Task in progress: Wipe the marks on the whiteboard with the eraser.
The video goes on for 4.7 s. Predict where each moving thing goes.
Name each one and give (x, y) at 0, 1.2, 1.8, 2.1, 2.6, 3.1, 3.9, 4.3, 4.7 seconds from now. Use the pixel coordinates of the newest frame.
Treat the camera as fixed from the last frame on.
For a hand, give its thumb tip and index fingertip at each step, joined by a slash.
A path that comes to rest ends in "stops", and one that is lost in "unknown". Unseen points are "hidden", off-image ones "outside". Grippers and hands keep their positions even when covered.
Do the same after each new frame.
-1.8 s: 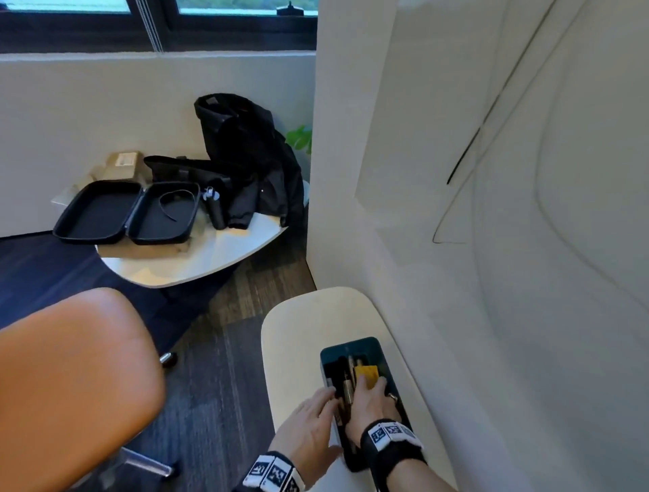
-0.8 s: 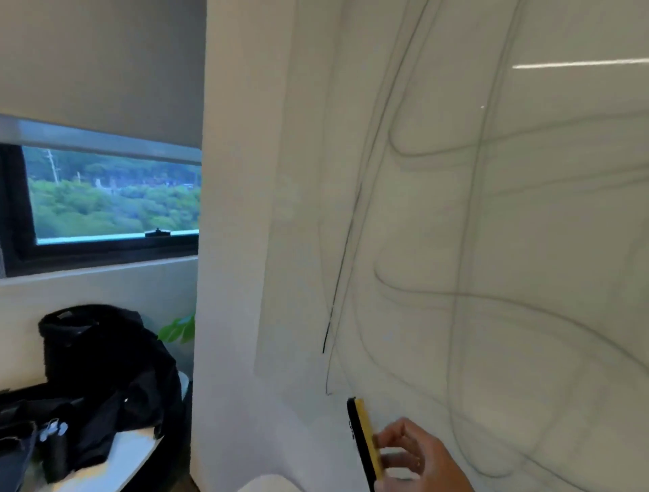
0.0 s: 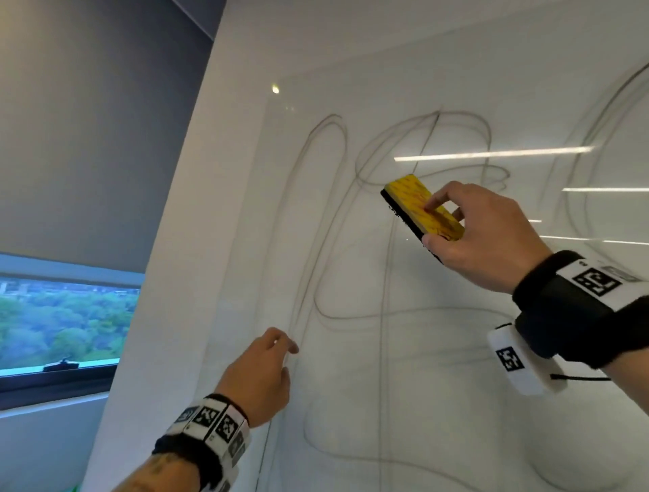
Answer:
yellow whiteboard eraser: (424, 214) (298, 158) (329, 109) (292, 166) (344, 154) (341, 169) (482, 93) (474, 112) (459, 150)
left hand: (289, 367)/(298, 350) (280, 328)/(287, 277) (275, 349)/(293, 292) (280, 335)/(283, 278) (279, 333)/(283, 281) (292, 319)/(289, 275) (318, 313)/(329, 287) (426, 306)/(447, 275) (450, 294)/(470, 258)
right hand: (422, 238)/(425, 211) (309, 182)/(305, 165) (335, 131)/(339, 115) (302, 185)/(299, 172) (355, 169)/(350, 153) (356, 186)/(347, 168) (489, 125)/(492, 99) (487, 136)/(477, 112) (478, 176)/(466, 150)

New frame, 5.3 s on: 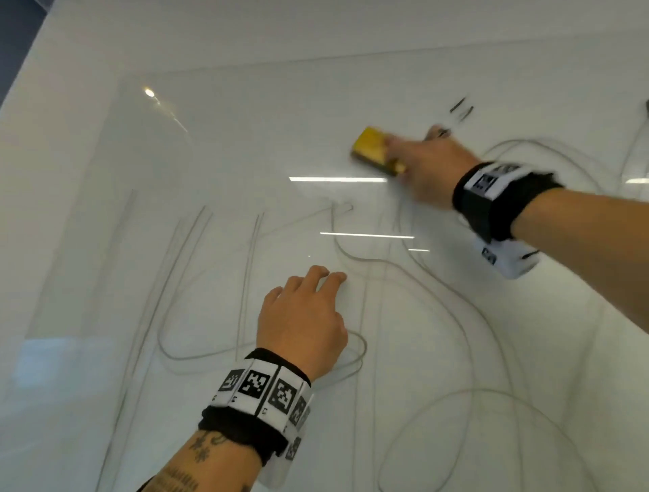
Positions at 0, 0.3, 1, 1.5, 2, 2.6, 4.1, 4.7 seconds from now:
yellow whiteboard eraser: (380, 151) (393, 147) (442, 133) (490, 152) (513, 170) (581, 152) outside outside
left hand: (331, 308)/(344, 266) (328, 317)/(344, 266) (327, 324)/(341, 266) (339, 331)/(341, 276) (630, 338)/(631, 287) (590, 302)/(582, 260) outside outside
right hand: (402, 174)/(385, 150) (407, 174)/(405, 154) (464, 160)/(458, 132) (512, 177)/(501, 142) (539, 191)/(521, 163) (604, 176)/(586, 150) outside outside

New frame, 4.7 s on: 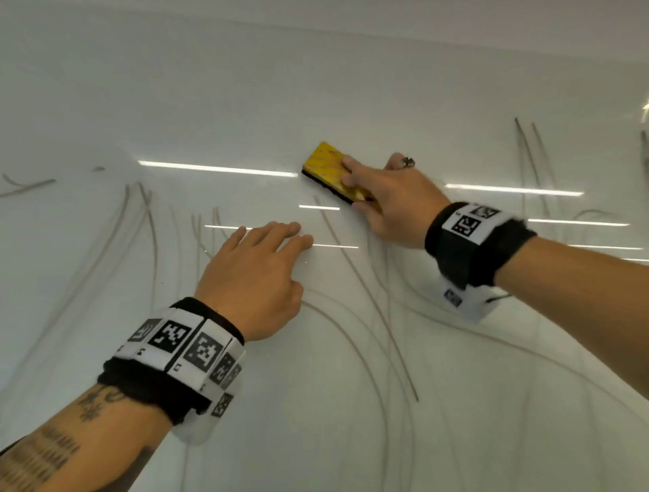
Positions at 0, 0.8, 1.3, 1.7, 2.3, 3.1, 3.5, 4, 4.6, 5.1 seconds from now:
yellow whiteboard eraser: (336, 173) (461, 127) (541, 124) (533, 151) (523, 130) (557, 181) (625, 146) outside outside outside
left hand: (298, 275)/(311, 231) (297, 277)/(311, 229) (349, 266)/(354, 230) (498, 274)/(500, 237) (491, 276)/(497, 242) (488, 296)/(495, 240) (488, 293)/(493, 238) outside outside outside
right hand: (357, 204)/(345, 169) (460, 157)/(467, 135) (547, 153)/(550, 134) (552, 180)/(540, 152) (535, 152)/(525, 120) (567, 208)/(555, 177) (624, 171)/(617, 145) outside outside outside

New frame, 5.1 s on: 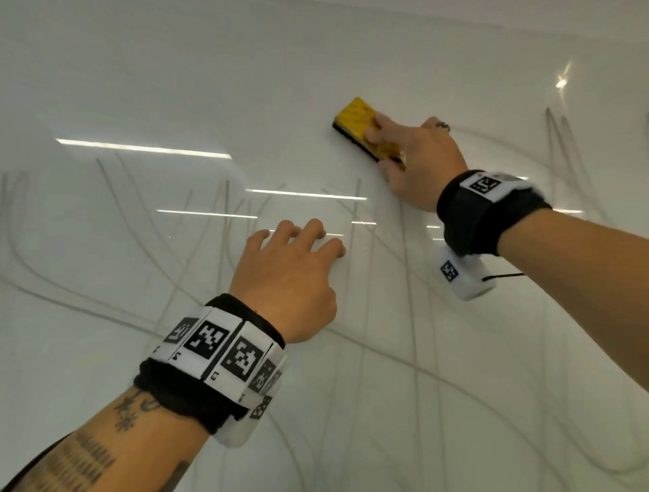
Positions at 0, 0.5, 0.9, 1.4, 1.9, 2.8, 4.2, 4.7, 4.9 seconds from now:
yellow whiteboard eraser: (367, 132) (384, 157) (521, 125) (574, 118) (535, 138) (603, 154) outside outside outside
left hand: (328, 278)/(347, 239) (331, 288)/(347, 240) (332, 281)/(349, 238) (338, 257)/(330, 217) (514, 267)/(509, 225) (504, 309)/(522, 262) (483, 333)/(493, 281) (485, 340)/(491, 286) (493, 334)/(498, 278)
right hand: (386, 158)/(372, 127) (395, 186)/(383, 152) (517, 150)/(519, 125) (576, 146)/(572, 120) (546, 164)/(536, 136) (605, 181)/(601, 155) outside outside outside

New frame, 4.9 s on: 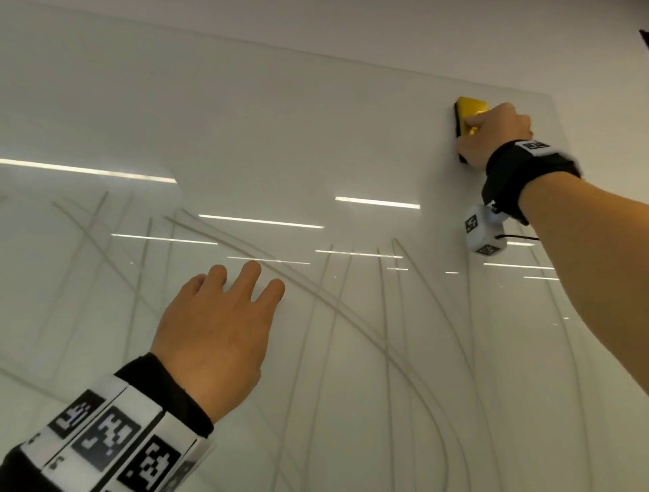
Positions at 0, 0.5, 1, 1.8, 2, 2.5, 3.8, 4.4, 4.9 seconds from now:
yellow whiteboard eraser: (472, 124) (395, 115) (425, 197) (487, 192) (534, 200) (540, 224) (423, 253) (294, 255) (166, 260)
left hand: (241, 376)/(263, 308) (230, 371)/(251, 313) (241, 352)/(258, 305) (238, 358)/(257, 310) (238, 357)/(256, 312) (232, 360)/(246, 323) (145, 399)/(151, 374) (50, 400)/(81, 327) outside
right hand: (462, 138)/(472, 121) (394, 139)/(398, 115) (433, 224)/(425, 195) (487, 217)/(489, 190) (526, 219)/(531, 196) (533, 246)/(538, 221) (423, 276)/(430, 240) (299, 294)/(295, 244) (187, 304)/(164, 262)

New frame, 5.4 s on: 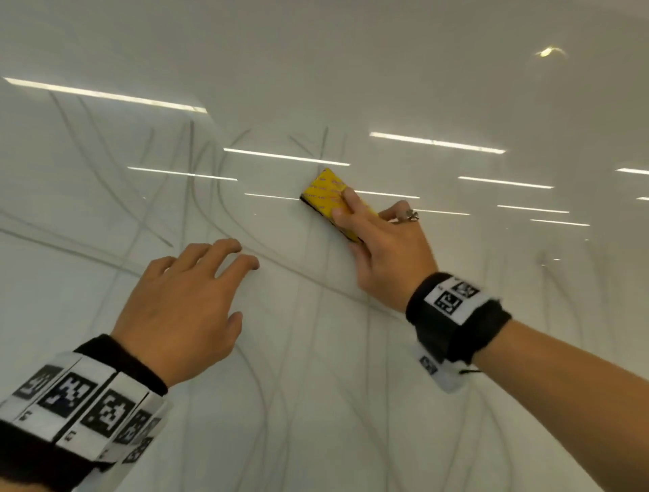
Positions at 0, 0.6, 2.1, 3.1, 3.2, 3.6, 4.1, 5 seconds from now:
yellow whiteboard eraser: (334, 204) (333, 170) (282, 117) (209, 93) (151, 130) (165, 93) (105, 75) outside
left hand: (234, 325)/(245, 273) (235, 312)/(247, 271) (96, 356)/(138, 291) outside/(12, 273) outside outside outside outside
right hand: (357, 243)/(337, 215) (359, 204)/(337, 177) (297, 152)/(282, 124) (224, 131)/(213, 101) (177, 176)/(156, 142) (180, 136)/(169, 104) (120, 119)/(110, 87) (19, 117)/outside

